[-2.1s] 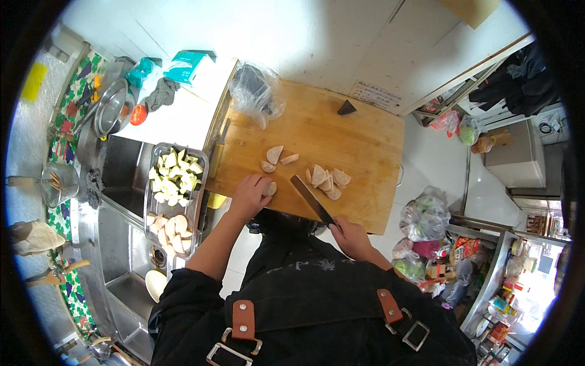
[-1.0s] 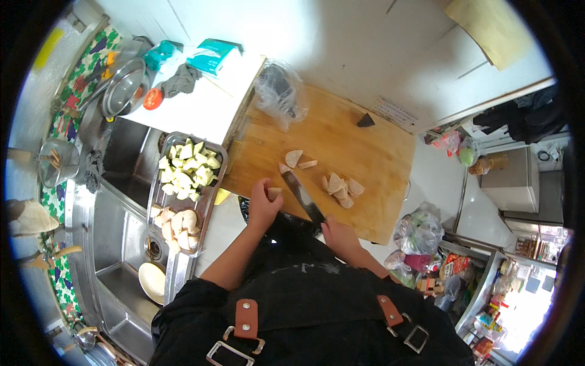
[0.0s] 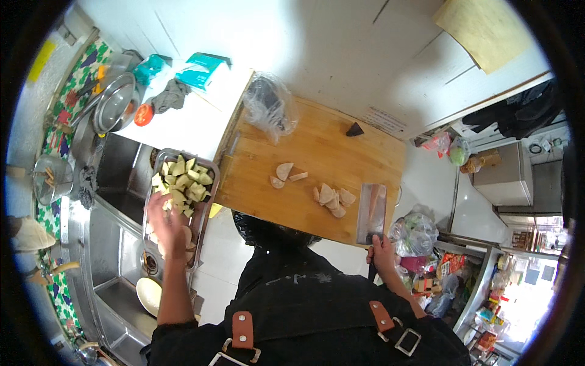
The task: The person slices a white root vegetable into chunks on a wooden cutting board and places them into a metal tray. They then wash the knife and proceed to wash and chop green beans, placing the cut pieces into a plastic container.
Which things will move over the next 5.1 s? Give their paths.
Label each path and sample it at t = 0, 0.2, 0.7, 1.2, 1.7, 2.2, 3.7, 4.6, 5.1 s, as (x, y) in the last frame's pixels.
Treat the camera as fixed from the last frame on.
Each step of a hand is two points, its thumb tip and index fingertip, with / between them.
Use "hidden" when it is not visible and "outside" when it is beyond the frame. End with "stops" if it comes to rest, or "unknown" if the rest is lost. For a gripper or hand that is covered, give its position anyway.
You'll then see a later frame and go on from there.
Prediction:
cleaver with black handle: (372, 220) (360, 222) (309, 223) (307, 211) (208, 259) (306, 226) (226, 209) (144, 246) (134, 244)
pile of white root slices: (334, 199) (334, 199) (302, 181) (284, 185) (177, 246) (178, 235) (187, 231) hidden hidden
left hand: (173, 205)/(169, 195) (275, 180)/(269, 162) (316, 191)/(310, 172) (307, 188)/(296, 168) (203, 243)/(173, 226) (199, 237)/(165, 218) (49, 294)/(43, 294) (108, 251)/(107, 247) (122, 253)/(122, 248)
right hand: (375, 235)/(372, 240) (360, 237)/(358, 241) (315, 216)/(315, 220) (309, 214)/(309, 221) (211, 258)/(214, 261) (322, 242)/(323, 244) (249, 241)/(244, 224) (150, 253)/(151, 255) (132, 257)/(135, 258)

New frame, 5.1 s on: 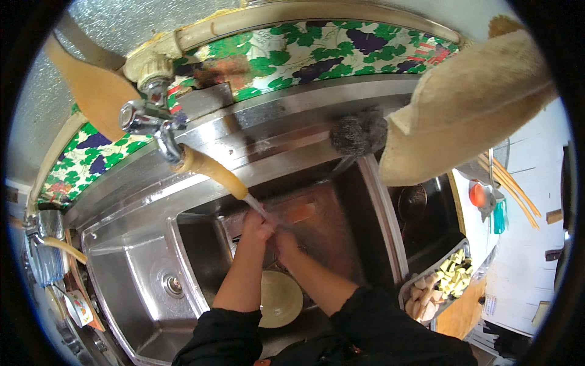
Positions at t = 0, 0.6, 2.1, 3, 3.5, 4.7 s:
cleaver with black handle: (288, 215) (287, 215) (289, 220) (281, 221) (273, 227) (459, 318)
steel wool scourer: (350, 136) (353, 135) (273, 229) (274, 238) (309, 256) hidden
left hand: (256, 201)/(259, 197) (260, 234)/(253, 219) (267, 258)/(258, 255) (256, 253)/(257, 255) (251, 250)/(255, 255) (384, 219)/(379, 205)
right hand: (272, 225)/(266, 224) (344, 150)/(338, 132) (283, 243)/(271, 232) (284, 242)/(272, 238) (302, 267)/(298, 260) (436, 335)/(437, 335)

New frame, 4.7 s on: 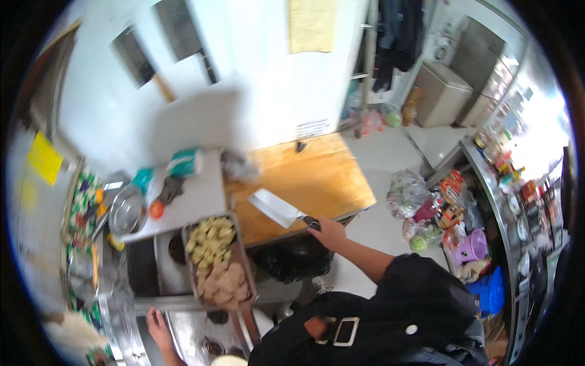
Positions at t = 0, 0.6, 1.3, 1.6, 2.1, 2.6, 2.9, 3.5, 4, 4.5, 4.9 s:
metal tray of cut vegetables: (218, 262) hidden hidden (370, 136) (413, 109) (438, 104) (457, 117) (480, 133) (490, 143) (495, 147) (499, 147)
right hand: (306, 231)/(313, 223) (366, 228)/(357, 222) (402, 216)/(397, 219) (395, 138)/(390, 146) (426, 111)/(424, 113) (445, 104)/(443, 105) (459, 115)/(459, 117) (481, 131)/(481, 132) (489, 142)/(489, 143) (496, 146)/(496, 147) (500, 147)/(499, 148)

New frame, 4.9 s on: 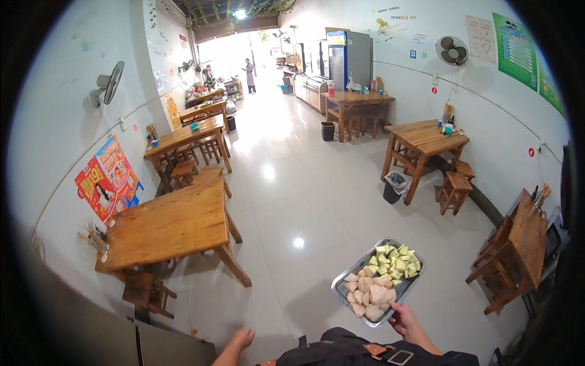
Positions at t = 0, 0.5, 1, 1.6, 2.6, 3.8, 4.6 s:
metal tray of cut vegetables: (378, 282) (308, 164) (295, 126) (268, 103) (237, 95) (216, 114) (218, 100)
left hand: (254, 331)/(250, 333) (248, 253)/(254, 257) (260, 146)/(259, 148) (242, 161)/(243, 164) (219, 122)/(219, 122) (213, 119)/(211, 120) (242, 100)/(245, 102)
right hand: (393, 304)/(390, 302) (329, 191)/(327, 192) (312, 145)/(312, 147) (282, 114)/(281, 115) (246, 102)/(246, 103) (216, 121)/(215, 122) (242, 110)/(242, 111)

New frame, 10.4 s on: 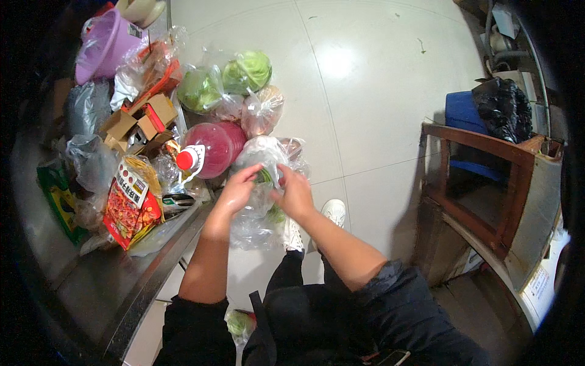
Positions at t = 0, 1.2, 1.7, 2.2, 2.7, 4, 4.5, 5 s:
bag of green beans: (262, 177) (237, 204) outside hidden hidden hidden hidden hidden
small clear bag of white mushrooms: hidden (249, 241) outside hidden (557, 248) hidden hidden hidden
large clear plastic bag of vegetables: (263, 188) (257, 189) (323, 252) hidden hidden hidden hidden hidden
left hand: (256, 181)/(261, 169) (234, 246)/(230, 222) outside unknown
right hand: (276, 192)/(283, 170) (278, 157)/(281, 150) (381, 348)/(308, 293) unknown

